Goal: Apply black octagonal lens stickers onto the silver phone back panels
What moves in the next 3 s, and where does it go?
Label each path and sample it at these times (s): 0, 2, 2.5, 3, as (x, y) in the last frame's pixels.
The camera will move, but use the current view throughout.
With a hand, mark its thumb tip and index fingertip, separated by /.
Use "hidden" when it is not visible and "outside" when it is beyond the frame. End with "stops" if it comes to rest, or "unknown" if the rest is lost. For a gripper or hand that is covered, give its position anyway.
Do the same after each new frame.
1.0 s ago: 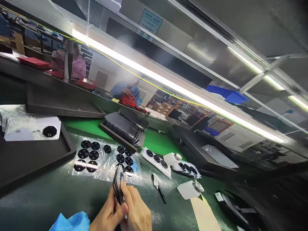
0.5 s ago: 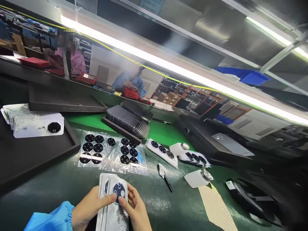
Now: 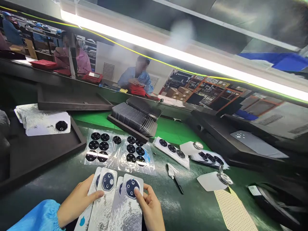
silver phone back panel with blue mark: (87, 210) (76, 200) stops
silver phone back panel: (117, 202) (127, 216) (131, 216) (130, 212)
silver phone back panel: (130, 205) (150, 219) (151, 219) (151, 215)
right hand: (136, 188)/(135, 186) outside/(151, 220) (159, 229)/(151, 216) (159, 223)/(151, 214)

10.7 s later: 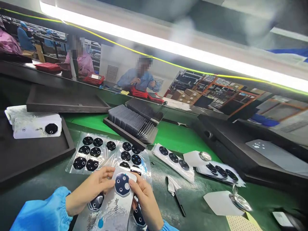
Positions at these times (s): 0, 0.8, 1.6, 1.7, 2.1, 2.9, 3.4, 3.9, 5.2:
left hand: (115, 178)/(118, 169) (120, 185)/(125, 174) (121, 182)/(123, 177) (120, 182)/(122, 177) (120, 181)/(122, 176) (122, 181)/(125, 174) (119, 181)/(122, 172) (118, 180)/(121, 172) (116, 182)/(116, 175)
right hand: (128, 177)/(121, 175) (130, 175)/(125, 168) stops

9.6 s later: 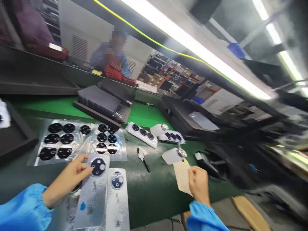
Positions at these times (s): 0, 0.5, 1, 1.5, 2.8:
silver phone back panel with blue mark: (93, 191) (91, 196) (88, 198) (88, 198) (89, 189)
right hand: (185, 166)/(186, 173) (110, 167)/(108, 172) (99, 165)/(96, 169) (97, 165)/(95, 169) (101, 155)/(100, 162)

